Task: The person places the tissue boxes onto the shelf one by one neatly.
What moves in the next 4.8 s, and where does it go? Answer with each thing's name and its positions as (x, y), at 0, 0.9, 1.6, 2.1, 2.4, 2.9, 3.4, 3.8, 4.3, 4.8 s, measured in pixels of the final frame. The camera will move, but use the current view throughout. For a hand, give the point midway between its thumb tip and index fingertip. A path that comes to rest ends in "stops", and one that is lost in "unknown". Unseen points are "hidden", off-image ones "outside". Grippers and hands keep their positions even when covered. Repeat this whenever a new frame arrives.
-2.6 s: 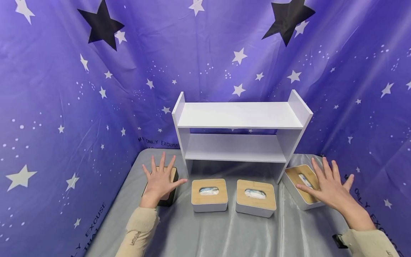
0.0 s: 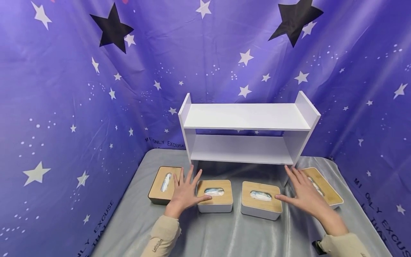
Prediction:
white tissue box with wooden lid: (215, 196) (215, 196) (215, 196) (215, 196) (215, 196) (215, 196) (214, 195) (213, 195) (215, 187) (217, 183)
right hand: (285, 181) (268, 186) (256, 190) (247, 193) (240, 194) (232, 195) (230, 199) (231, 198) (236, 191) (239, 187)

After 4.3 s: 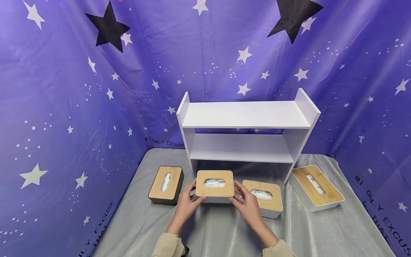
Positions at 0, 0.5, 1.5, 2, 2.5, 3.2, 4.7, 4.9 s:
white tissue box with wooden lid: (215, 186) (217, 182) (219, 166) (218, 157) (218, 147) (218, 144) stops
left hand: (204, 188) (205, 184) (207, 167) (206, 158) (207, 148) (207, 142) (204, 165) (206, 170)
right hand: (235, 191) (239, 186) (242, 169) (241, 159) (241, 148) (239, 143) (249, 158) (253, 162)

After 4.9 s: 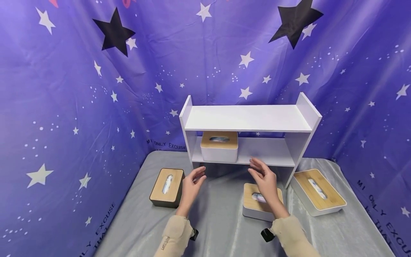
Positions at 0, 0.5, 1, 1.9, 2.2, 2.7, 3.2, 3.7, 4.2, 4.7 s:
white tissue box with wooden lid: (261, 201) (261, 201) (261, 201) (261, 201) (262, 202) (263, 202) (263, 202) (263, 201) (264, 199) (265, 194)
left hand: (208, 172) (221, 184) (235, 191) (247, 196) (248, 198) (249, 201) (249, 202) (249, 202) (250, 200) (250, 194)
right hand: (254, 165) (266, 173) (278, 183) (285, 198) (284, 202) (283, 204) (283, 207) (283, 207) (284, 204) (287, 199)

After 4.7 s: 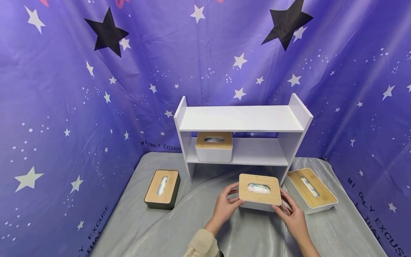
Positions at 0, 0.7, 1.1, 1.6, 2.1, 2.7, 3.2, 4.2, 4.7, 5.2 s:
white tissue box with wooden lid: (259, 193) (261, 180) (261, 173) (263, 163) (264, 150) (262, 148) stops
left hand: (245, 193) (245, 181) (246, 174) (247, 164) (250, 150) (249, 147) (250, 151) (242, 169) (223, 177) (191, 182)
right hand: (281, 197) (284, 185) (285, 178) (287, 168) (287, 153) (285, 148) (284, 150) (281, 171) (277, 178) (276, 181)

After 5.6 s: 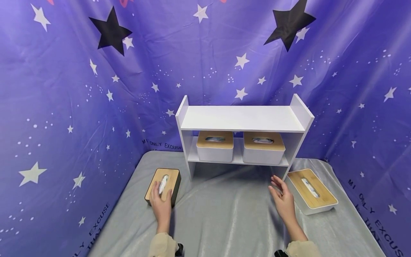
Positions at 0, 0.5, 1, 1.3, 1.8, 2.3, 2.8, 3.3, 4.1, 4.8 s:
dark green tissue box with wooden lid: (163, 188) (163, 188) (162, 187) (162, 189) (170, 188) (184, 188) (202, 190) (216, 190) (223, 181) (226, 166)
left hand: (167, 187) (159, 196) (157, 197) (154, 198) (157, 196) (169, 195) (185, 195) (199, 193) (203, 184) (205, 170)
right hand: (276, 182) (276, 183) (276, 183) (272, 184) (263, 186) (252, 187) (243, 190) (243, 192) (250, 187) (258, 175)

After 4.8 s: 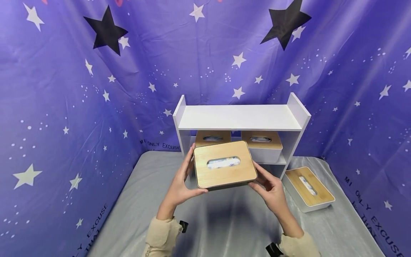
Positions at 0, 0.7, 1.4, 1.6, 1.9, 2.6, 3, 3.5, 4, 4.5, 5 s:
dark green tissue box with wooden lid: (224, 165) (225, 152) (224, 138) (223, 131) (221, 121) (215, 108) (213, 110) stops
left hand: (203, 170) (203, 158) (199, 145) (199, 137) (198, 124) (194, 106) (193, 105) (193, 107) (192, 111) (192, 120) (197, 133)
right hand: (255, 174) (257, 161) (257, 145) (256, 138) (252, 127) (241, 111) (238, 111) (237, 111) (238, 114) (240, 126) (248, 141)

